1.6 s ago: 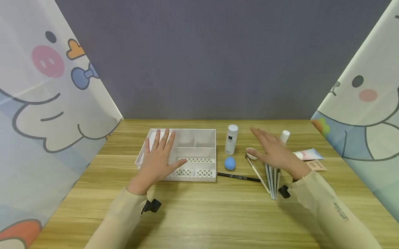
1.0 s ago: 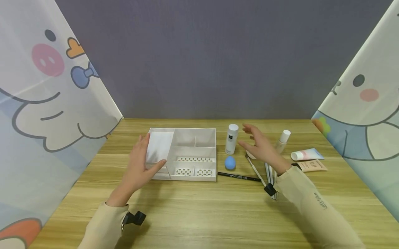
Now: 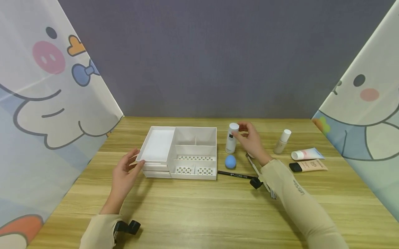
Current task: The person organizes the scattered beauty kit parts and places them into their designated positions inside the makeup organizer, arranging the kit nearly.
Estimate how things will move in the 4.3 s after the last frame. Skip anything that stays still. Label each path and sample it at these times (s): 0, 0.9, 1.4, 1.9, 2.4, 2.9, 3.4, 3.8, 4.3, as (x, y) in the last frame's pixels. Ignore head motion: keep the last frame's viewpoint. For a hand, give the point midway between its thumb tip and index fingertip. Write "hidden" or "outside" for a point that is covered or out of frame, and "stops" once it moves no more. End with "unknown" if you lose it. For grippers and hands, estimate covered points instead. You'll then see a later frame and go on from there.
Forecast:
white bottle with black label: (232, 138) (231, 138) (231, 134) (229, 126) (226, 120) (220, 115) (210, 115) (198, 117) (189, 122)
right hand: (237, 128) (235, 127) (235, 122) (233, 113) (230, 105) (223, 100) (210, 99) (198, 102) (187, 107)

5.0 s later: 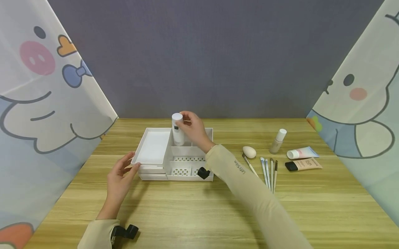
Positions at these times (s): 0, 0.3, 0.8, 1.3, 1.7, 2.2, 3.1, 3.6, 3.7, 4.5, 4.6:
white bottle with black label: (178, 129) (177, 132) (177, 136) stops
right hand: (176, 118) (175, 122) (174, 127) (174, 131) (174, 131) (175, 128) (198, 113) (223, 107) (228, 106) (264, 105) (267, 106)

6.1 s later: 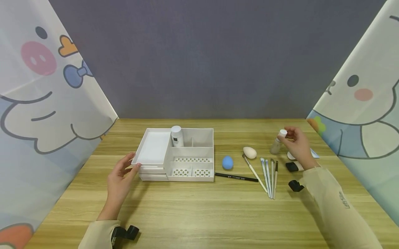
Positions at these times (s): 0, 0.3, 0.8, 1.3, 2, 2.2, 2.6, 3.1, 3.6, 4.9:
small beige bottle with white cap: (279, 142) (279, 142) (279, 142) (278, 139) (271, 130) (267, 128) (258, 125) (246, 124) (235, 123) (202, 128)
right hand: (286, 133) (286, 135) (286, 134) (286, 130) (278, 121) (273, 119) (264, 115) (251, 113) (238, 113) (202, 119)

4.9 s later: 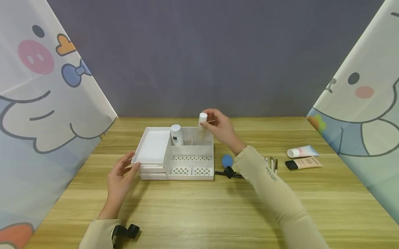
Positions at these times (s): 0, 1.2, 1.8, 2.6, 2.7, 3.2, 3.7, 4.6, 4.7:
small beige bottle with white cap: (202, 127) (187, 133) (187, 137) stops
right hand: (201, 118) (183, 125) (183, 131) (184, 136) (184, 136) (184, 133) (189, 128) (217, 121) (222, 121)

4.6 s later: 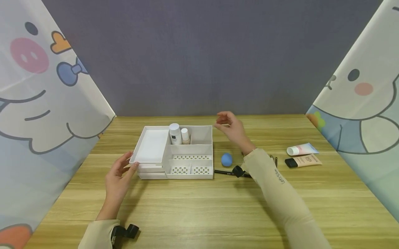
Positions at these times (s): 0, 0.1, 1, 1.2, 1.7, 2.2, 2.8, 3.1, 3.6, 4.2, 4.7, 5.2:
blue and pink tube with white cap: (302, 149) (302, 149) (302, 149) (302, 149) (302, 149) (302, 149) (302, 149) (302, 151) (302, 150) (299, 149) (295, 146) (292, 145)
right hand: (216, 120) (221, 120) (255, 124) (266, 124) (287, 125) (306, 129) (323, 138) (326, 144) (317, 144) (314, 141) (307, 136) (300, 134)

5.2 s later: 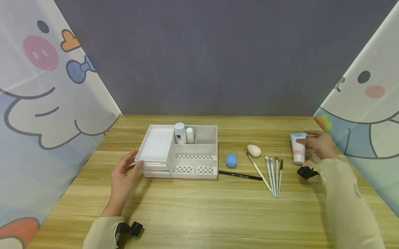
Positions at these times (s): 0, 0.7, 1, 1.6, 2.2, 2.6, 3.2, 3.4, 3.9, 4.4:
blue and pink tube with white cap: (299, 147) (289, 144) (287, 142) (278, 139) (262, 136) (249, 136) (235, 134) (232, 133) (224, 130) (220, 128)
right hand: (306, 136) (294, 133) (291, 131) (284, 128) (267, 125) (254, 126) (241, 125) (239, 125) (233, 124) (229, 123)

